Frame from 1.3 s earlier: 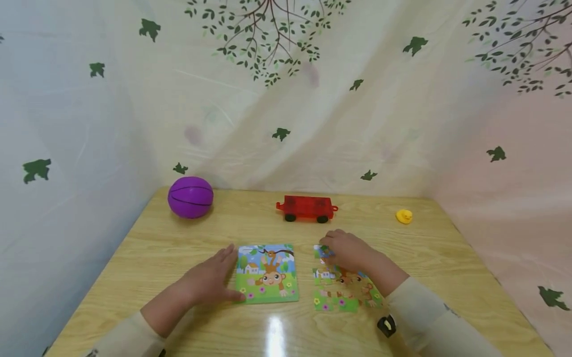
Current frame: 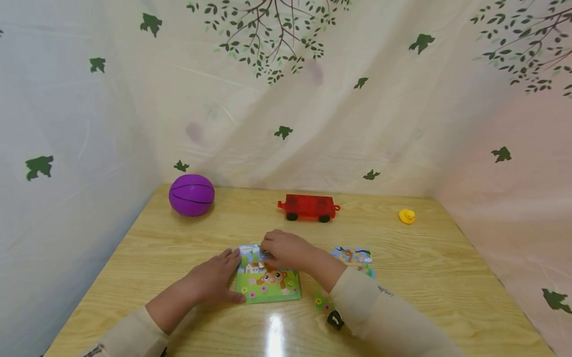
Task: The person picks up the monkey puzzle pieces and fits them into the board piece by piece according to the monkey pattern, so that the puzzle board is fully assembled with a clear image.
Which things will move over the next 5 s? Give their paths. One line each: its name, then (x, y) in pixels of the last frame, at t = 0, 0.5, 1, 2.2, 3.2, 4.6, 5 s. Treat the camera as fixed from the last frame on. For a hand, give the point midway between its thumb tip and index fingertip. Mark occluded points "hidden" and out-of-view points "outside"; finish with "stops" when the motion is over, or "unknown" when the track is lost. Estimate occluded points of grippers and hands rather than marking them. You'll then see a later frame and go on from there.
branch and monkey tail puzzle piece: (344, 255) (344, 255) (344, 255) hidden (341, 251) (266, 253) (263, 253)
right hand: (264, 257) (254, 257) (252, 258) (323, 242) (337, 252) (265, 253) (262, 255)

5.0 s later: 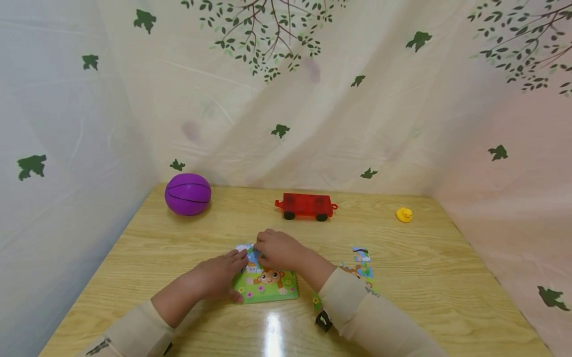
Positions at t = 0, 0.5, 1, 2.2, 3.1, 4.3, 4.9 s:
tree branch corner puzzle piece: (361, 255) (361, 255) (361, 255) (360, 252) (315, 245) (277, 248) (280, 250)
right hand: (258, 254) (257, 253) (286, 242) (357, 254) (312, 247) (276, 255) (280, 246)

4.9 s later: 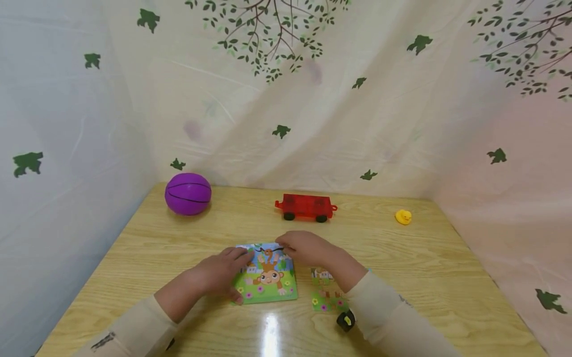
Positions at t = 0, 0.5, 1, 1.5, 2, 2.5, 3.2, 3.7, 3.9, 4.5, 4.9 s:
house and fence puzzle piece: (321, 275) (321, 275) (321, 275) (294, 265) (253, 271) (247, 271) stops
right hand: (280, 246) (317, 258) (328, 278) (301, 265) (267, 275) (256, 274) (255, 275) (260, 271) (281, 259) (340, 275) (336, 274)

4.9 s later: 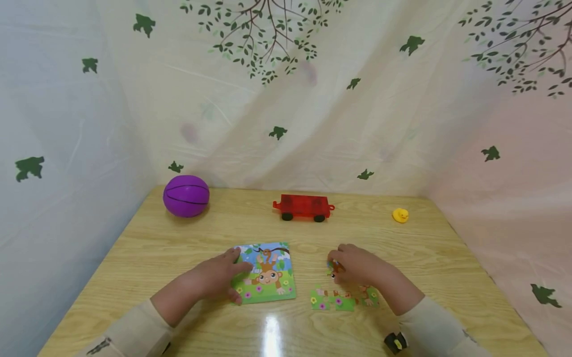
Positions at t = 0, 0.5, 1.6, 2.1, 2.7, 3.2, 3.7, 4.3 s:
monkey face puzzle piece: (336, 270) (331, 267) (266, 268) stops
right hand: (333, 273) (330, 270) (268, 266) (265, 274) (262, 273) (264, 276) (265, 273) (313, 256)

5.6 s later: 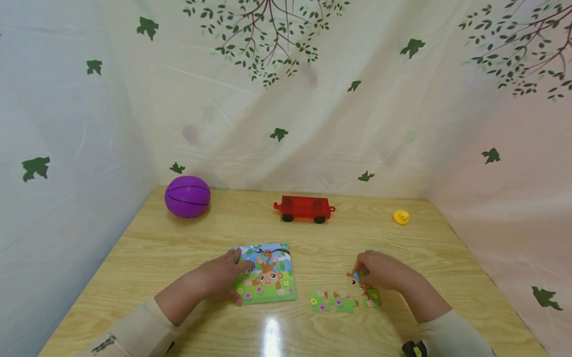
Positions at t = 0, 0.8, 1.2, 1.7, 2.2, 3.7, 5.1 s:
monkey ear and tree puzzle piece: (357, 277) (314, 267) (284, 268) (278, 266) (280, 270) stops
flowery grass corner puzzle piece: (320, 300) (320, 300) (320, 300) (320, 300) (320, 300) (317, 300) (252, 289)
right hand: (359, 278) (317, 265) (288, 267) (277, 266) (277, 269) (323, 302) (258, 281)

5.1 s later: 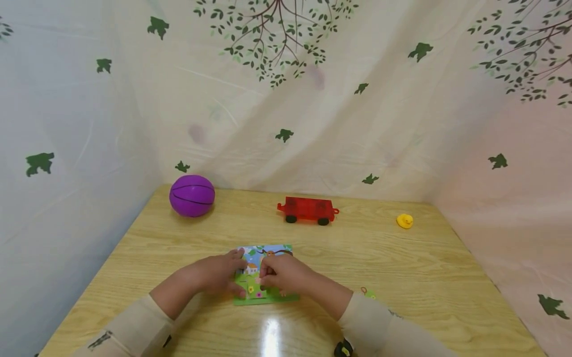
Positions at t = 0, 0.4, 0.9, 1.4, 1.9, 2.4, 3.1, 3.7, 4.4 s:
green grass edge puzzle piece: (345, 307) (345, 307) (345, 307) (345, 307) (345, 307) (343, 305) (322, 294) (283, 289) (264, 293)
right hand: (262, 281) (258, 295) (257, 296) (258, 296) (302, 291) (337, 302) (322, 296) (283, 289) (261, 293)

